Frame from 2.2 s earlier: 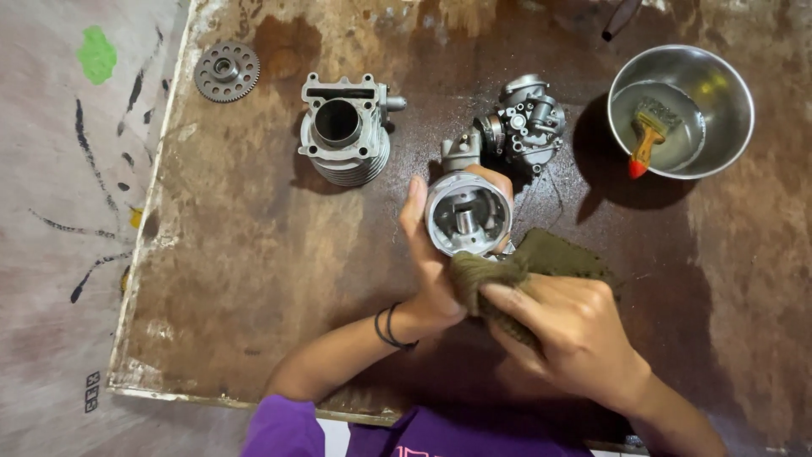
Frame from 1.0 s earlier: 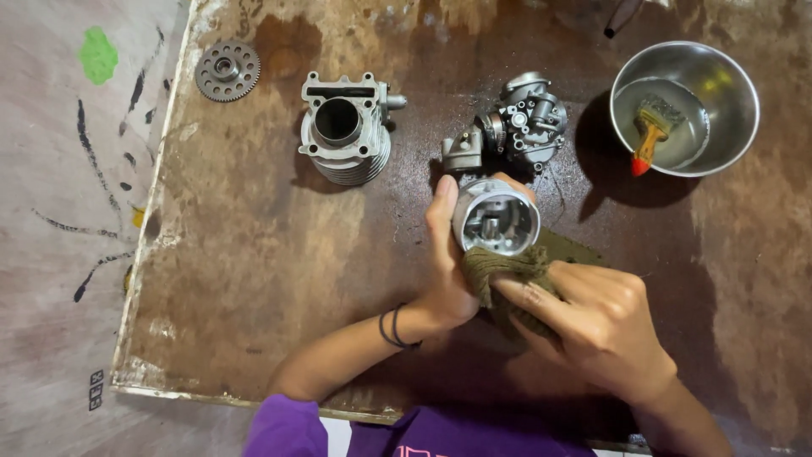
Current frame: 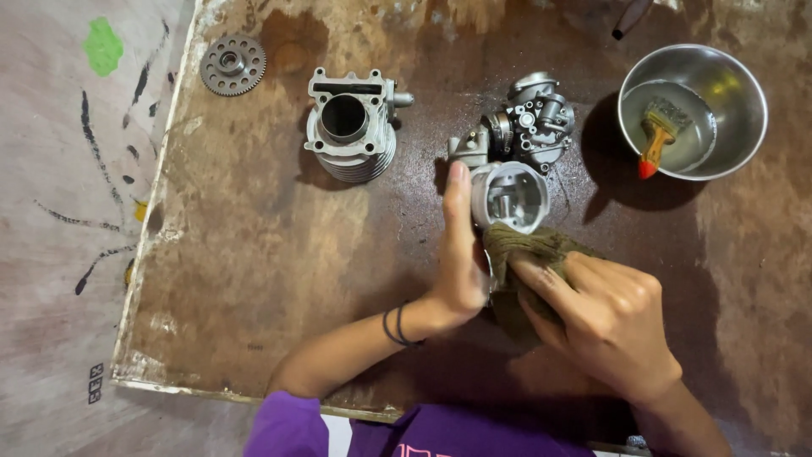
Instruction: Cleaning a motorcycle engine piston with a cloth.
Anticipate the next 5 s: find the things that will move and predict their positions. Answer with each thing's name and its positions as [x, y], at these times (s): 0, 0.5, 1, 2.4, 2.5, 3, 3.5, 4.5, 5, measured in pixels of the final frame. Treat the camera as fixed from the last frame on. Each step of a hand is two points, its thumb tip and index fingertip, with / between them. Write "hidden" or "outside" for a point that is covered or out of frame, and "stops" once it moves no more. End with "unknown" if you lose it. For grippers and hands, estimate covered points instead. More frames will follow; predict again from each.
silver metal piston: [510, 198] [487, 194] [495, 211] [505, 204] [491, 199] [524, 232] [521, 227] [502, 194] [487, 190]
olive green cloth: [533, 267] [540, 256] [547, 250] [532, 270] [529, 267] [569, 244] [560, 246] [534, 259] [532, 260]
left hand: [491, 219]/[464, 158] [421, 169]/[486, 152] [439, 169]/[509, 183] [458, 160]/[521, 181] [443, 156]/[506, 174] [485, 179]/[539, 215] [494, 179]/[540, 195] [470, 174]/[491, 150] [426, 152]/[498, 161]
right hand: [530, 292]/[518, 257] [545, 275]/[541, 235] [554, 263]/[561, 219] [532, 301]/[509, 269] [533, 297]/[519, 270] [572, 267]/[570, 220] [567, 272]/[564, 230] [530, 292]/[522, 246] [515, 281]/[519, 241]

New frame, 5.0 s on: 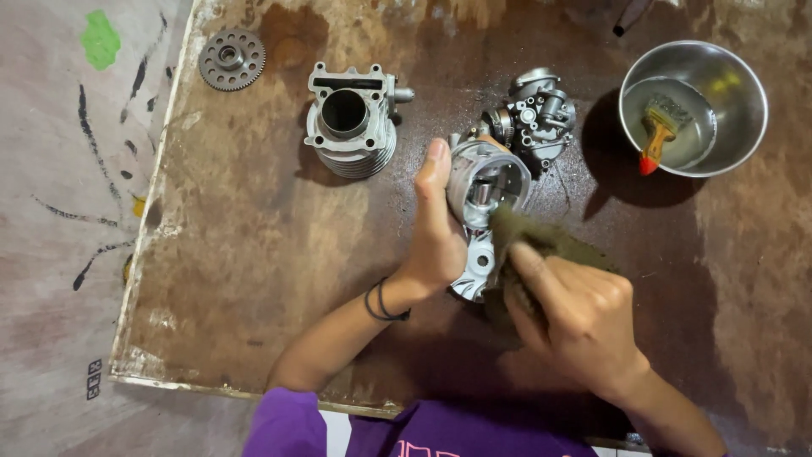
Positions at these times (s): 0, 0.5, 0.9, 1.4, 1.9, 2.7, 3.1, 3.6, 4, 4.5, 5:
silver metal piston: [488, 185] [488, 198] [499, 214] [502, 219] [507, 221] [512, 226] [502, 225] [503, 235] [508, 237] [514, 238] [517, 237]
olive green cloth: [533, 256] [525, 271] [531, 273] [532, 278] [533, 275] [545, 276] [535, 276] [534, 281] [540, 284] stops
left hand: [428, 146]/[500, 156] [426, 156]/[505, 191] [449, 178]/[514, 214] [454, 182]/[518, 222] [462, 179]/[522, 225] [471, 196]/[533, 232] [450, 190]/[519, 228] [451, 202]/[523, 235] [461, 205]/[531, 242] [472, 212]/[533, 240] [478, 214]/[532, 237]
right hand: [515, 277]/[520, 237] [521, 309]/[513, 260] [524, 300]/[530, 252] [520, 309]/[528, 266] [530, 295]/[536, 252] [534, 302]/[546, 248] [530, 293]/[539, 251] [526, 300]/[541, 261] [532, 305]/[541, 268] [528, 305]/[544, 271] [527, 304]/[539, 265]

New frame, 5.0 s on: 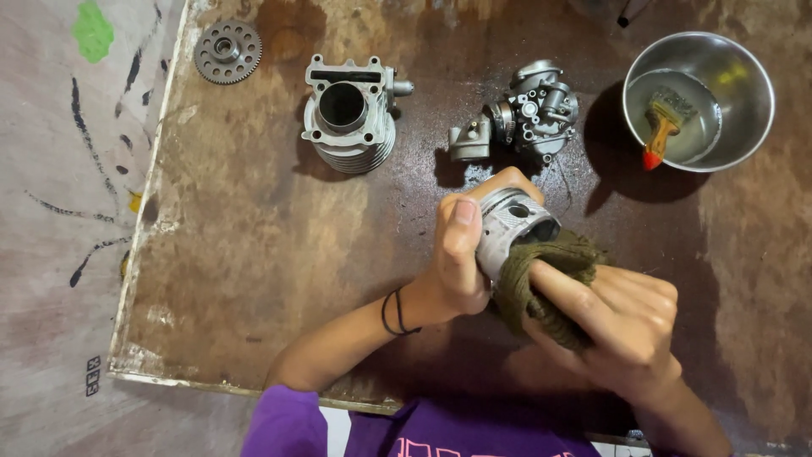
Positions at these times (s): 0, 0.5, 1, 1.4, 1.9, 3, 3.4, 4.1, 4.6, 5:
silver metal piston: [515, 231] [509, 227] [514, 230] [514, 227] [511, 220] [524, 195] [496, 151] [510, 177] [507, 195] [515, 187]
olive green cloth: [540, 282] [538, 279] [543, 278] [543, 281] [544, 266] [534, 268] [534, 251] [566, 292] [556, 306] [553, 272]
left hand: [474, 208]/[530, 230] [466, 204]/[525, 225] [472, 206]/[534, 232] [469, 200]/[530, 230] [473, 185]/[537, 212] [465, 160]/[538, 178] [434, 143]/[521, 142] [441, 175]/[534, 169] [428, 190]/[515, 155] [441, 183]/[528, 156]
right hand: [526, 300]/[538, 260] [525, 297]/[535, 259] [525, 298]/[544, 262] [526, 299]/[537, 261] [524, 280]/[544, 231] [538, 267]/[548, 240] [520, 253]/[536, 207] [567, 274]/[576, 221] [561, 288]/[561, 251] [583, 266]/[576, 257]

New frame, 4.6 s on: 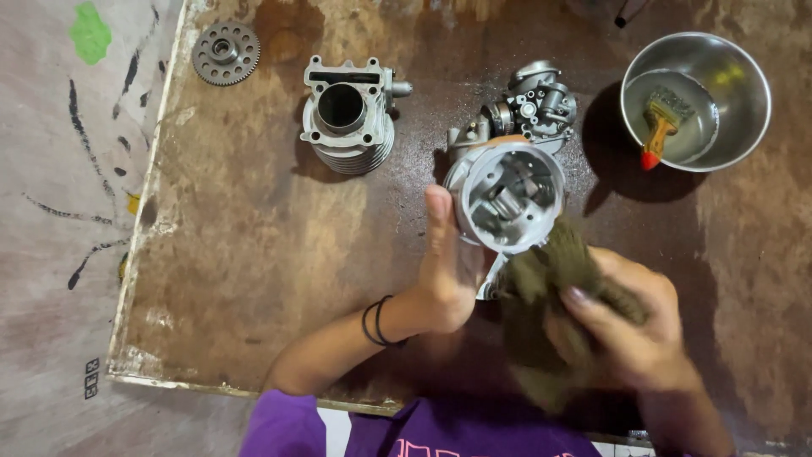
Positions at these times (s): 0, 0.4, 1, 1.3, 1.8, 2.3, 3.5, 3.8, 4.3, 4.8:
silver metal piston: [507, 197] [515, 189] [517, 202] [520, 194] [509, 170] [504, 170] [509, 191] [504, 187] [514, 198] [516, 190]
olive green cloth: [556, 307] [552, 273] [554, 276] [578, 317] [551, 262] [548, 261] [544, 273] [543, 271] [552, 272] [551, 275]
left hand: [430, 191]/[515, 157] [443, 184]/[529, 157] [447, 203]/[533, 167] [444, 192]/[537, 162] [441, 166]/[530, 166] [435, 169]/[523, 167] [436, 195]/[515, 154] [432, 198]/[520, 163] [441, 208]/[524, 155] [447, 210]/[534, 171]
right hand: [561, 289]/[561, 252] [582, 268]/[576, 258] [574, 263]/[575, 259] [597, 290]/[576, 258] [564, 262]/[571, 233] [570, 251]/[566, 226] [566, 270]/[576, 244] [567, 269]/[568, 243] [570, 272]/[565, 250] [554, 269]/[559, 263]

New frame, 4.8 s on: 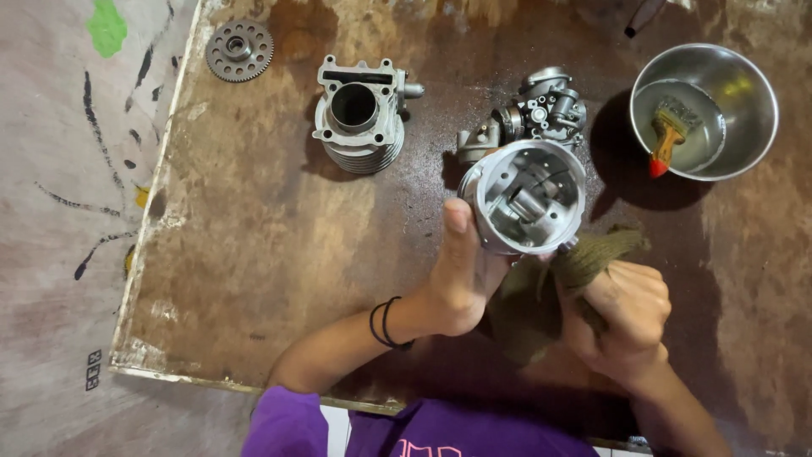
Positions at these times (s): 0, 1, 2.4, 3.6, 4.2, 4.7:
silver metal piston: [525, 197] [541, 219] [545, 231] [546, 223] [528, 200] [544, 221]
olive green cloth: [558, 282] [571, 262] [566, 273] [556, 289] [540, 268] [540, 288]
left hand: [457, 215]/[543, 178] [504, 190]/[554, 208] [527, 181]/[565, 249] [564, 261]/[550, 175] [488, 143]/[555, 201] [532, 177]/[552, 203]
right hand: [561, 275]/[566, 270] [561, 261]/[581, 231] [530, 281]/[576, 267] [530, 306]/[537, 293] [537, 273]/[556, 252] [522, 273]/[552, 242]

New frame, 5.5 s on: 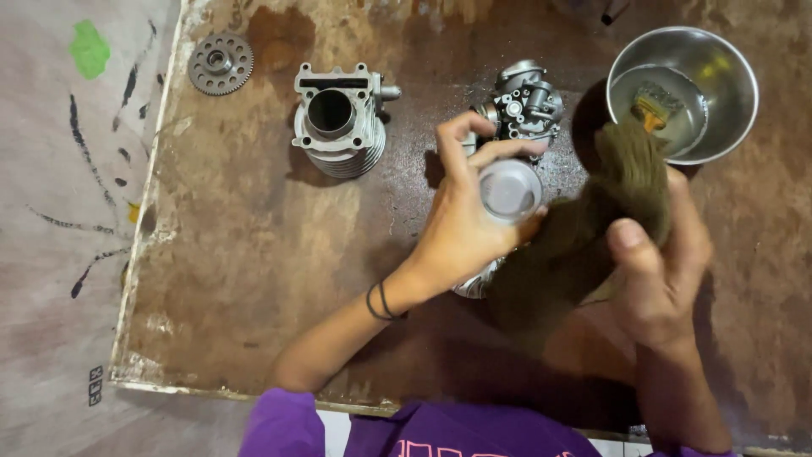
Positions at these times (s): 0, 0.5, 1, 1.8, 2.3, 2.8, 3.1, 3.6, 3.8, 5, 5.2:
silver metal piston: [510, 192] [502, 211] [496, 222] [499, 222] [504, 245] [511, 248] [498, 250] [513, 245] [504, 249] [510, 257] [513, 253]
olive green cloth: [586, 228] [570, 225] [524, 251] [564, 257] [547, 261] [538, 266] [537, 271] [535, 286] [553, 248] [543, 272] [540, 273]
left hand: [545, 207]/[493, 130] [533, 231]/[545, 167] [528, 235]/[530, 188] [537, 247]/[539, 186] [533, 274]/[553, 208] [544, 273]/[555, 217] [539, 260]/[553, 209] [549, 257]/[553, 206] [547, 256]/[554, 202] [533, 306]/[551, 222] [535, 305]/[549, 228]
right hand: [611, 215]/[628, 156] [587, 211]/[599, 166] [541, 263]/[528, 221] [597, 273]/[593, 242] [560, 281]/[541, 256] [562, 294]/[539, 256] [553, 293]/[538, 251] [569, 292]/[548, 249] [572, 279]/[555, 235] [568, 299]/[537, 263] [570, 309]/[535, 274]

